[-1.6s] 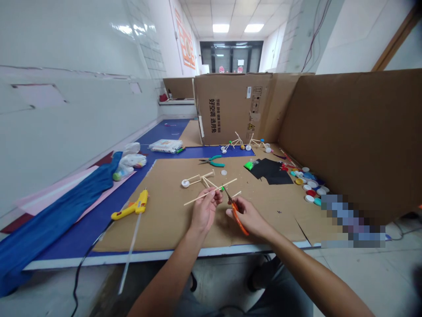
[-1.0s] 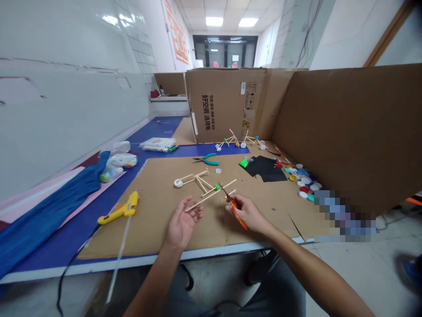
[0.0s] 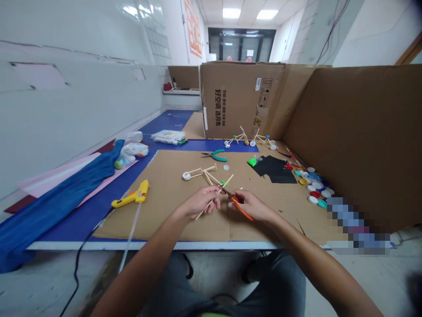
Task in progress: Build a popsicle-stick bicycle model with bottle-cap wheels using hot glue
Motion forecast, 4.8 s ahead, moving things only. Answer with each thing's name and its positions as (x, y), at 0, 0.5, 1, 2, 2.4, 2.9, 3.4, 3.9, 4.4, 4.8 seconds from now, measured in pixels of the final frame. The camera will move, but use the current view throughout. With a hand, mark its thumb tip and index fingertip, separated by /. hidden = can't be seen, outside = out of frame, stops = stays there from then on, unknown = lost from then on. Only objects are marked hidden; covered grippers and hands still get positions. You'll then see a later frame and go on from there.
orange-handled scissors: (236, 203) (238, 211) (244, 188) (234, 189) (236, 190) (236, 188) (233, 189) (233, 190) (234, 188) (234, 185)
long wooden stick: (215, 196) (215, 206) (211, 214) (219, 213) (219, 214) (221, 213) (223, 220) (222, 220) (223, 219) (223, 216)
short wooden stick: (238, 189) (238, 189) (237, 190) (226, 192) (226, 193) (228, 191) (225, 194) (225, 195) (224, 194) (226, 191)
left hand: (221, 194)/(225, 196) (224, 202)/(225, 205) (218, 208)/(219, 210) (226, 207)/(228, 209) (226, 208)/(228, 210) (228, 206)/(229, 208) (229, 201)/(226, 208) stops
right hand: (228, 207)/(232, 205) (230, 215)/(232, 214) (247, 196)/(242, 193) (225, 194)/(228, 188) (225, 195)/(230, 187) (225, 190)/(231, 187) (222, 197)/(226, 187) (221, 196)/(225, 186) (222, 194)/(225, 184) (223, 190)/(226, 180)

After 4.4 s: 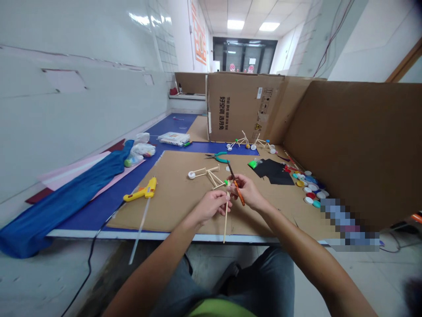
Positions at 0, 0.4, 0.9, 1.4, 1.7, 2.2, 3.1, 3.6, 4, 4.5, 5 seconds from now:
orange-handled scissors: (236, 185) (236, 182) (244, 177) (249, 180) (240, 174) (230, 172) (239, 202) (234, 202) (233, 205) (236, 203) (237, 198)
long wooden stick: (226, 212) (226, 210) (224, 204) (221, 199) (223, 190) (220, 193) (220, 196) (216, 197) (214, 200) (218, 196) (224, 186)
short wooden stick: (228, 188) (228, 186) (236, 184) (239, 182) (234, 180) (223, 174) (251, 187) stops
left hand: (233, 197)/(229, 202) (232, 198)/(228, 201) (229, 194)/(227, 197) (223, 190)/(221, 192) (227, 181)/(224, 183) (226, 184)/(223, 187) (227, 192)/(225, 194) (223, 192)/(222, 194) (222, 195)/(221, 197) (225, 192)/(223, 194) (226, 187)/(225, 191)
right hand: (225, 190)/(228, 181) (226, 186)/(228, 178) (236, 182)/(240, 177) (248, 186)/(249, 181) (232, 177)/(238, 171) (219, 174)/(227, 168) (228, 206)/(233, 203) (224, 207)/(228, 203) (223, 209)/(226, 207) (228, 203)/(230, 205) (230, 198)/(231, 199)

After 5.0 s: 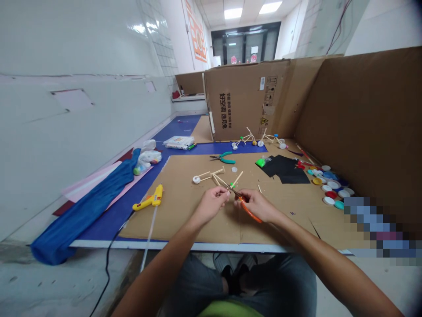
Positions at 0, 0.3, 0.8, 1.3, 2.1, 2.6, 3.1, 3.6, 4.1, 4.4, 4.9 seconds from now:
orange-handled scissors: (243, 204) (244, 205) (248, 205) (245, 202) (243, 205) (241, 207) (241, 213) (240, 214) (239, 216) (239, 216) (241, 222)
long wooden stick: (228, 191) (229, 192) (232, 191) (230, 187) (227, 190) (228, 193) (226, 199) (225, 199) (227, 200) (226, 202) (226, 205)
left hand: (230, 193)/(230, 197) (229, 194)/(230, 198) (233, 193)/(234, 197) (229, 191)/(231, 194) (227, 192)/(227, 198) (225, 197)/(226, 202) (226, 201)/(221, 210) (224, 202)/(224, 206) (222, 205)/(223, 211) (224, 205)/(224, 213) (225, 208)/(222, 216)
right hand: (236, 204)/(237, 205) (234, 207)/(237, 206) (239, 205)/(241, 204) (238, 201)/(238, 203) (236, 206)/(236, 206) (235, 210)/(235, 209) (237, 216)/(235, 215) (236, 216)/(234, 215) (232, 219)/(233, 218) (235, 220)/(235, 220) (237, 223)/(235, 224)

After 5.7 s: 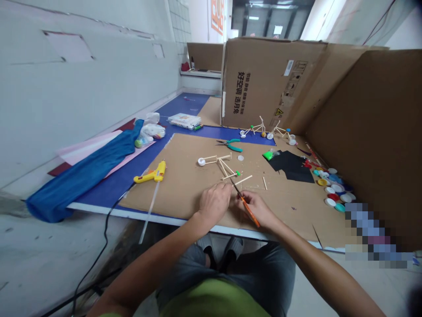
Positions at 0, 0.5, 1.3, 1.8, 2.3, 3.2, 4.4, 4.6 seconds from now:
orange-handled scissors: (244, 203) (243, 208) (242, 213) (242, 206) (243, 210) (243, 214) (255, 197) (266, 209)
long wooden stick: (234, 186) (234, 188) (232, 194) (233, 188) (233, 191) (232, 196) stops
left hand: (228, 190)/(228, 193) (229, 193)/(230, 198) (232, 195)/(229, 206) (226, 193)/(226, 196) (228, 196)/(228, 200) (232, 199)/(229, 207) (228, 198)/(229, 204) (226, 200)/(224, 209)
right hand: (234, 204)/(237, 204) (238, 206)/(239, 208) (240, 213)/(238, 214) (234, 208)/(238, 209) (238, 209)/(239, 211) (240, 215)/(242, 217) (257, 198)/(254, 195) (238, 198)/(235, 197)

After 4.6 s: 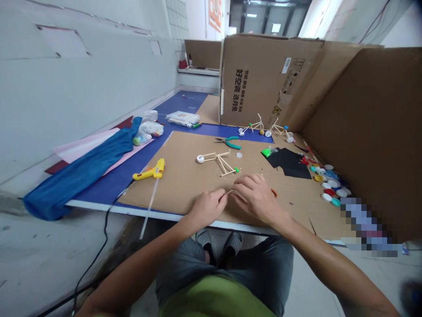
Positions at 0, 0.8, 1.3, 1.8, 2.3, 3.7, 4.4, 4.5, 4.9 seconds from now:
long wooden stick: (228, 192) (228, 195) (230, 193) (229, 191) (229, 192) (227, 212) stops
right hand: (237, 193)/(234, 192) (233, 196)/(232, 197) (233, 194)/(232, 196) (232, 193)/(231, 195) (230, 197)/(225, 194) (223, 195)/(228, 192) (224, 202)/(226, 201) stops

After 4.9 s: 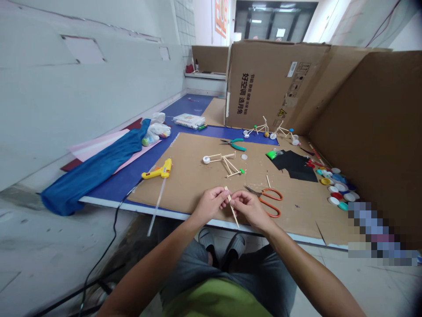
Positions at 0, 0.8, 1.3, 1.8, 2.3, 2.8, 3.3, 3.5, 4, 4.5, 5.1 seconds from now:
orange-handled scissors: (265, 199) (265, 199) (265, 199) (265, 199) (265, 199) (265, 199) (260, 198) (260, 199) (261, 191) (259, 205) (250, 202)
long wooden stick: (233, 209) (232, 207) (228, 197) (229, 200) (233, 201) (236, 199) (232, 186) (232, 187) (229, 186) (231, 187) (236, 189)
left hand: (231, 191)/(229, 200) (229, 190)/(227, 198) (222, 186)/(223, 195) (228, 189)/(225, 197) (244, 204)/(236, 208) (245, 200)/(238, 203) (234, 191)/(231, 194) (234, 190)/(230, 193) (233, 190)/(229, 192) (236, 190)/(231, 192) (240, 192)/(236, 196)
right hand: (230, 201)/(231, 201) (228, 201)/(230, 202) (227, 199)/(231, 206) (240, 202)/(242, 205) (245, 200)/(248, 202) (245, 196)/(245, 197) (268, 205)/(263, 197) (267, 203)/(261, 196) (265, 198)/(262, 188) (251, 207)/(250, 198) (241, 206)/(245, 200)

